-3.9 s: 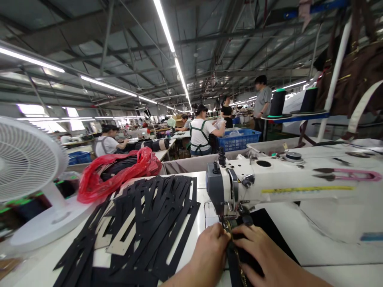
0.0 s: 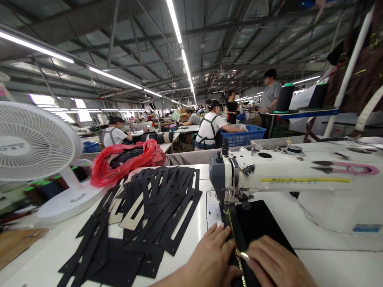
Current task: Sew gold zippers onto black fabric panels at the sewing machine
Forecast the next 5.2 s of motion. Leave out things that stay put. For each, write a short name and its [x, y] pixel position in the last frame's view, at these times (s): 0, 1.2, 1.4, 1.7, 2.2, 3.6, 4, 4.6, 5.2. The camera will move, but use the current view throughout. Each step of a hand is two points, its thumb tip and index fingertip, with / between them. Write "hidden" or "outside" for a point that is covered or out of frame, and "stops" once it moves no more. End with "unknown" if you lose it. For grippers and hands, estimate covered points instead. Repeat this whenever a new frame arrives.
black fabric panel with gold zipper: [254, 241] [250, 234] [249, 230] [246, 227] [249, 223] [250, 223] [250, 221] stops
left hand: [242, 274]/[238, 241] [233, 250]/[232, 238] [229, 243]/[231, 233] [226, 234]/[230, 227] [225, 228]/[229, 223] [228, 225]/[226, 226] [232, 224]/[235, 223] [227, 227]/[232, 225] [230, 236]/[231, 233]
right hand: [250, 252]/[239, 240] [239, 235]/[231, 214] [238, 230]/[230, 210] [235, 221]/[226, 211] [233, 215]/[227, 208] [235, 213]/[231, 214] [232, 213]/[236, 217] unknown

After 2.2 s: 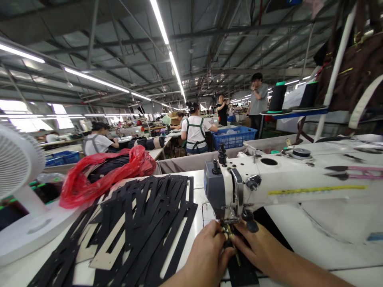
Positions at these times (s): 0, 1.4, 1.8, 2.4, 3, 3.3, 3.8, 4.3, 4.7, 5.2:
black fabric panel with gold zipper: [254, 243] [255, 242] [255, 239] [256, 238] [259, 240] [257, 233] [254, 226] [251, 226] [251, 224] [251, 223]
left hand: [227, 251]/[231, 244] [230, 247]/[228, 248] [235, 246]/[238, 243] [229, 251]/[235, 247] [234, 263]/[235, 258] [230, 254]/[233, 250] [228, 250]/[230, 245] [227, 242]/[227, 243] [227, 239]/[227, 239] [226, 237]/[226, 239]
right hand: [235, 234]/[228, 225] [236, 230]/[232, 231] [234, 229]/[238, 234] unknown

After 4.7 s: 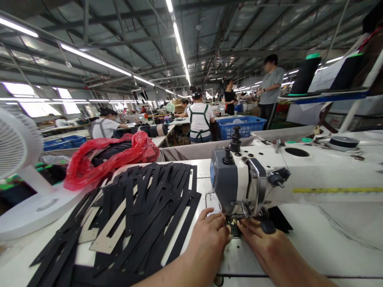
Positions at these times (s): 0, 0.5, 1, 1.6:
right hand: [251, 231]/[235, 227] [251, 230]/[236, 225] [248, 229]/[236, 224] [252, 233]/[243, 219]

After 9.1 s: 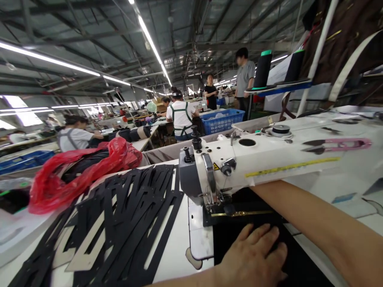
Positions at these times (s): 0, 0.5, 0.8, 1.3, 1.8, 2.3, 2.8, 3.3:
black fabric panel with gold zipper: [251, 235] [252, 229] [252, 231] [254, 240] [252, 236] [252, 232] [254, 233] [252, 227]
left hand: [290, 278]/[286, 246] [289, 277]/[292, 249] [287, 277]/[288, 251] [209, 226]/[212, 226] [211, 226]/[213, 226] [212, 220]/[213, 224] [210, 218]/[213, 220] [209, 215]/[211, 220]

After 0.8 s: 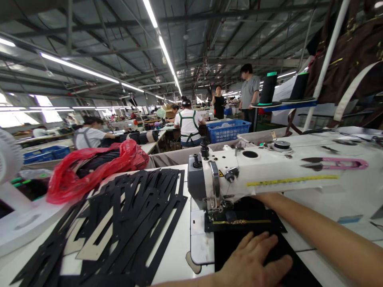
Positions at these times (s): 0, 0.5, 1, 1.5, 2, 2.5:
black fabric panel with gold zipper: [251, 243] [252, 252] [250, 247] [250, 244] [253, 244] [251, 239]
left hand: outside/[287, 267] [209, 233]/[212, 234] [211, 234]/[213, 233] [212, 227]/[213, 231] [210, 226]/[213, 228] [209, 222]/[211, 227]

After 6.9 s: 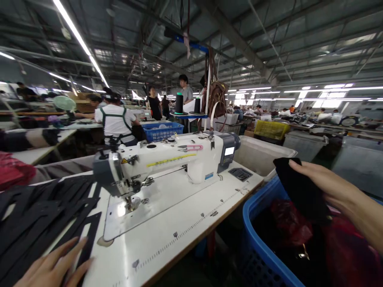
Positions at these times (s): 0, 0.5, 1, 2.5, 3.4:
black fabric panel with gold zipper: [302, 191] [155, 222] [158, 217] [158, 232] [162, 230]
right hand: [285, 163]/[286, 172] [190, 200]/[194, 192] [173, 218]/[173, 225] [171, 219]/[176, 224] [193, 230]/[186, 228]

